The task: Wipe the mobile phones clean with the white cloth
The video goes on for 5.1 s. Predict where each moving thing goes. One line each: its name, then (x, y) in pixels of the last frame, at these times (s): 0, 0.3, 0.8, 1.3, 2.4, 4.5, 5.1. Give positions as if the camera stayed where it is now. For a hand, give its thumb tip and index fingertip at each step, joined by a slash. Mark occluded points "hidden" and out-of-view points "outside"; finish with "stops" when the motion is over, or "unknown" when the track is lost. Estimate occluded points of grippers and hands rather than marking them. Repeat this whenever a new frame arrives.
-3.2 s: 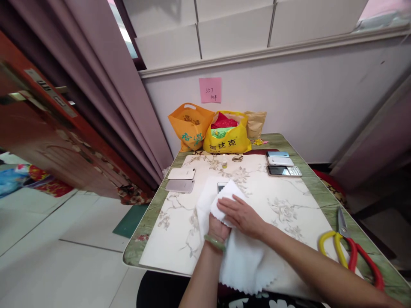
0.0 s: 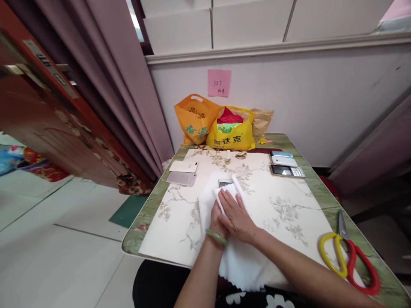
gold smartphone with ring holder: (225, 184) (228, 203) (227, 194) (226, 186) hidden (222, 180) (220, 177)
white cloth: (236, 240) (238, 230) (239, 234) (239, 240) (243, 235) stops
left hand: (222, 196)/(228, 193) (223, 193)/(229, 188) (223, 195)/(230, 190) (223, 197)/(229, 193) (230, 195)/(234, 192) (220, 186)/(223, 183) (227, 183)/(215, 178)
right hand: (220, 215)/(219, 194) (221, 184)/(224, 172) (221, 201)/(220, 184) (222, 226)/(220, 201) (226, 199)/(217, 194) (235, 190)/(233, 196) (234, 193)/(234, 195)

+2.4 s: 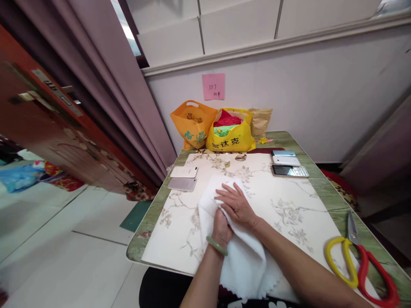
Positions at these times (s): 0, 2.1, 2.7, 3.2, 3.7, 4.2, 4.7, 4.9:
gold smartphone with ring holder: hidden (219, 185) (216, 182) (211, 203) (230, 210) (231, 202) (229, 198) (234, 200)
white cloth: (241, 241) (243, 240) (243, 240) (243, 237) (241, 238) (242, 237) (238, 235) (243, 232)
left hand: (227, 201)/(232, 196) (216, 192)/(221, 188) (223, 189)/(212, 183) (194, 199)/(213, 188) (222, 198)/(232, 197) (232, 205)/(228, 199) (234, 207)/(230, 198) (236, 207)/(232, 198)
right hand: (223, 205)/(214, 199) (232, 194)/(231, 200) (231, 198)/(232, 199) (255, 185)/(246, 187) (231, 195)/(232, 183) (237, 187)/(238, 184) (237, 188)/(243, 182) (246, 182)/(244, 188)

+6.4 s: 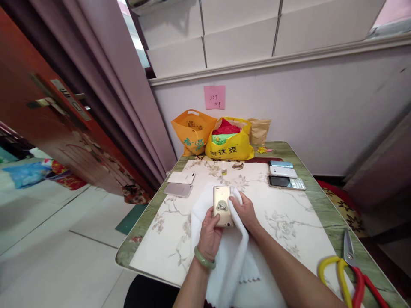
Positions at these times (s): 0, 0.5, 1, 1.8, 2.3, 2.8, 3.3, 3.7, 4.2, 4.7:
gold smartphone with ring holder: (222, 206) (219, 207) (227, 213) (215, 209) (211, 206) (217, 208) (218, 211) (229, 213) (230, 215) (225, 212)
left hand: (220, 213)/(218, 205) (223, 218)/(218, 208) (228, 226)/(229, 215) (217, 211)/(218, 206) (216, 211)/(215, 206) (211, 211)/(219, 209) (214, 211)/(218, 207) (218, 215)/(228, 210) (228, 218)/(230, 210) (228, 219)/(227, 210)
right hand: (231, 198)/(231, 198) (230, 200)/(230, 207) (230, 200)/(233, 206) (226, 206)/(228, 210) (223, 212)/(227, 211) (233, 199)/(234, 207) (229, 201)/(231, 198) (242, 192)/(238, 200) (241, 193)/(238, 199) (231, 200)/(230, 200)

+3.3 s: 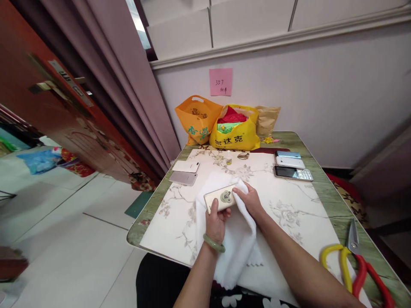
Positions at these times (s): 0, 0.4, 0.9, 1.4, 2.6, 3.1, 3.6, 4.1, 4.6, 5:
gold smartphone with ring holder: (222, 198) (233, 200) (234, 202) (229, 199) (224, 201) (224, 203) (225, 203) (216, 202) (223, 203) (235, 211)
white cloth: (236, 229) (237, 231) (237, 232) (236, 232) (235, 233) (236, 235) (235, 235) (236, 235) (236, 235) (236, 239)
left hand: (218, 198)/(222, 195) (223, 202)/(232, 198) (232, 205)/(234, 198) (232, 206)/(230, 197) (223, 199)/(225, 197) (223, 200)/(225, 197) (230, 203)/(227, 197) (212, 199)/(217, 194) (216, 199)/(222, 195) (233, 203)/(236, 206)
right hand: (233, 190)/(234, 187) (246, 181)/(242, 189) (245, 182)/(242, 188) (235, 189)/(234, 189) (228, 197)/(227, 194) (228, 197)/(227, 194) (230, 192)/(230, 197) (226, 214)/(222, 193) (229, 197)/(230, 199) (239, 185)/(241, 195)

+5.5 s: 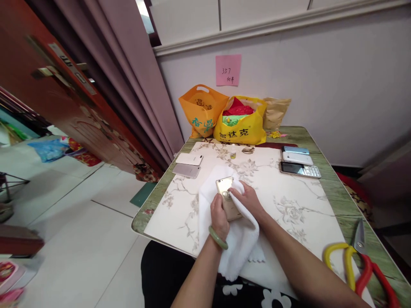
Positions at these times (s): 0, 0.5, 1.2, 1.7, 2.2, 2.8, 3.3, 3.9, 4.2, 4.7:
gold smartphone with ring holder: (228, 197) (214, 190) (216, 191) (215, 189) (213, 188) (211, 188) (213, 188) (214, 187) (218, 187) (226, 195)
left hand: (221, 195)/(225, 202) (213, 194)/(219, 190) (214, 194)/(221, 190) unknown
right hand: (231, 190)/(233, 191) (224, 207)/(226, 189) (226, 196)/(229, 193) (244, 183)/(240, 190) (236, 195)/(224, 192) (223, 197)/(232, 186) (229, 193)/(231, 189) (229, 194)/(231, 190) (240, 183)/(239, 191) (228, 200)/(232, 195)

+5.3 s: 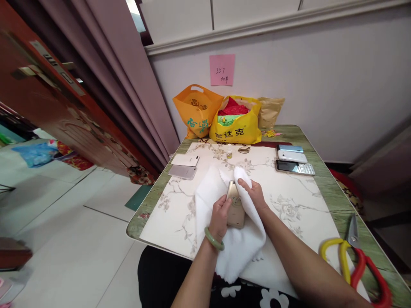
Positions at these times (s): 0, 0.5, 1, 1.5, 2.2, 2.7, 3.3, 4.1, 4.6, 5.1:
gold smartphone with ring holder: (235, 205) (224, 188) (225, 189) (220, 193) (234, 213) (236, 209) (227, 197) (232, 201) (225, 181) (233, 187)
white cloth: (237, 233) (237, 224) (237, 225) (236, 227) (237, 235) (238, 235) (238, 227) (239, 228) (237, 223) (238, 222)
left hand: (231, 197)/(235, 196) (219, 193)/(217, 185) (226, 197)/(217, 185) (224, 196)/(213, 184) (235, 204)/(232, 187) (235, 205)/(231, 187) (223, 196)/(218, 187) (231, 192)/(230, 193) (223, 175)/(221, 177) (233, 178)/(231, 181)
right hand: (241, 179)/(243, 187) (238, 181)/(241, 175) (241, 180)/(241, 179) (232, 189)/(234, 194) (231, 190)/(234, 188) (234, 187)/(236, 191) (256, 175)/(249, 175) (239, 180)/(240, 189) (233, 183)/(234, 192) (241, 176)/(237, 183)

